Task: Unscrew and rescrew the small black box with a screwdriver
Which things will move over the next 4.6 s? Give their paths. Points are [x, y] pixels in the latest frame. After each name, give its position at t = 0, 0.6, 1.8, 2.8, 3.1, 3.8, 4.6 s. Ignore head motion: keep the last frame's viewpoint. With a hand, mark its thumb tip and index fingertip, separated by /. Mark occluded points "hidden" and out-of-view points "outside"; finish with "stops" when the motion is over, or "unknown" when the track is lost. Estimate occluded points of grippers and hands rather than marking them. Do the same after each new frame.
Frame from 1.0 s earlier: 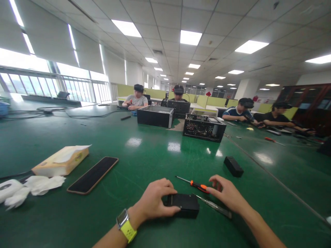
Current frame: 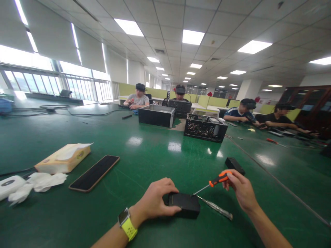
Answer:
orange and black screwdriver: [216, 181] [217, 182] [219, 190] [209, 176] stops
left hand: [179, 211]/[180, 196] [179, 212]/[181, 196] [179, 212]/[181, 196] [180, 219]/[180, 196] [179, 214]/[179, 196] [182, 217]/[178, 196] [183, 218]/[176, 196]
right hand: [226, 174]/[222, 175] [229, 174]/[224, 176] [232, 185]/[231, 190] [212, 168]/[217, 174] [208, 171]/[216, 177] [211, 172]/[216, 175] [212, 174]/[215, 175]

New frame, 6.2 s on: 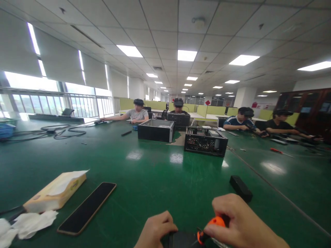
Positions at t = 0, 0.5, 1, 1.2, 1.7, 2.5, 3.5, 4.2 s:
small black box: [183, 240] [184, 241] [185, 243] [185, 247] outside outside outside outside
orange and black screwdriver: [207, 233] [204, 219] outside [219, 221] [216, 236] [216, 243] stops
clear tester screwdriver: [220, 244] [220, 244] [220, 244] [220, 244] [220, 244] outside outside outside
right hand: [206, 226]/[226, 229] [210, 228]/[213, 225] outside/[230, 245] [231, 229]/[229, 224] [226, 240]/[223, 235] outside [216, 230]/[221, 247] outside

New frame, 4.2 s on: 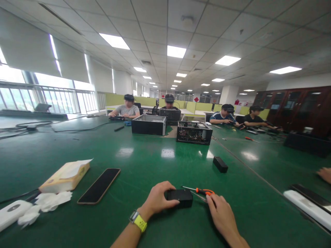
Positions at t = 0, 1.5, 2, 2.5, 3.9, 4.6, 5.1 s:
small black box: [180, 198] [246, 185] stops
small black box: [220, 164] [220, 164] [220, 165] [219, 164] [174, 202] stops
orange and black screwdriver: [201, 191] [201, 191] [201, 191] [201, 191] [196, 186] [199, 179] [199, 179]
clear tester screwdriver: [202, 198] [211, 207] stops
right hand: [208, 198]/[206, 201] [244, 181]/[255, 186] [222, 160]/[228, 160] [219, 167]/[221, 165] [197, 183]/[195, 188] [205, 176]/[204, 171] [205, 173]/[204, 166]

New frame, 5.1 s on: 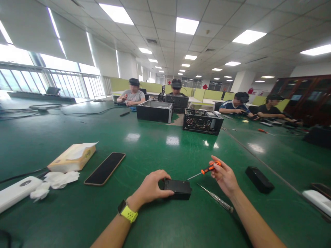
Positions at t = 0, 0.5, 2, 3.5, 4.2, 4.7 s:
orange and black screwdriver: [207, 170] [207, 170] [194, 165] [189, 169] [190, 174] [195, 171]
right hand: [214, 165]/[213, 157] [215, 165]/[213, 157] [195, 158]/[191, 154] [191, 161]/[188, 158] [188, 170]/[187, 163] [195, 160]/[194, 160]

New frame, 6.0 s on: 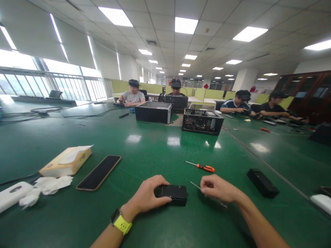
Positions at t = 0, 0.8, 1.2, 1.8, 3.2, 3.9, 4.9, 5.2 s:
small black box: [263, 183] [263, 183] [263, 183] [263, 183] [263, 183] [258, 182] [179, 199] [178, 198]
small black box: [174, 194] [172, 195] [171, 193] [170, 197] [229, 163] [228, 155] stops
clear tester screwdriver: [212, 197] [200, 195] [199, 192] hidden [202, 193] stops
left hand: [170, 200]/[169, 187] [170, 200]/[171, 188] [170, 199]/[170, 187] [172, 204]/[173, 189] [165, 183]/[166, 179] [166, 184]/[166, 181] [176, 206]/[176, 189] [174, 203]/[175, 189]
right hand: [203, 192]/[204, 195] [193, 197]/[196, 196] [196, 198]/[202, 197] [179, 210]/[178, 182] [226, 168]/[228, 172] [253, 172]/[257, 171] [209, 172]/[209, 167] [213, 162]/[213, 163]

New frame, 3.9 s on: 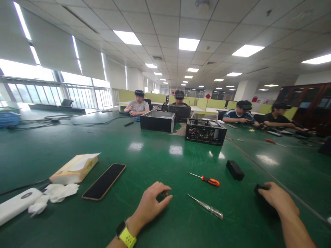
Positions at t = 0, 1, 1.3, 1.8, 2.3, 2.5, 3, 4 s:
small black box: [266, 198] [186, 211] [185, 210] [185, 210] [186, 210] [186, 211] [186, 207] [184, 209]
orange and black screwdriver: [207, 180] [208, 180] [210, 174] [210, 184] [212, 184] [206, 182] [207, 184] [199, 191]
left hand: [170, 196]/[171, 193] [181, 220]/[181, 202] [179, 218]/[180, 202] [180, 218]/[180, 202] [180, 218]/[180, 202] [180, 216]/[180, 202] [181, 219]/[181, 202] [182, 220]/[180, 202]
right hand: [261, 186]/[265, 185] [214, 185]/[213, 179] [218, 174]/[218, 175] [221, 174]/[217, 174] [222, 174]/[218, 172] [213, 174]/[206, 168] [210, 180]/[204, 177] [199, 176]/[204, 188]

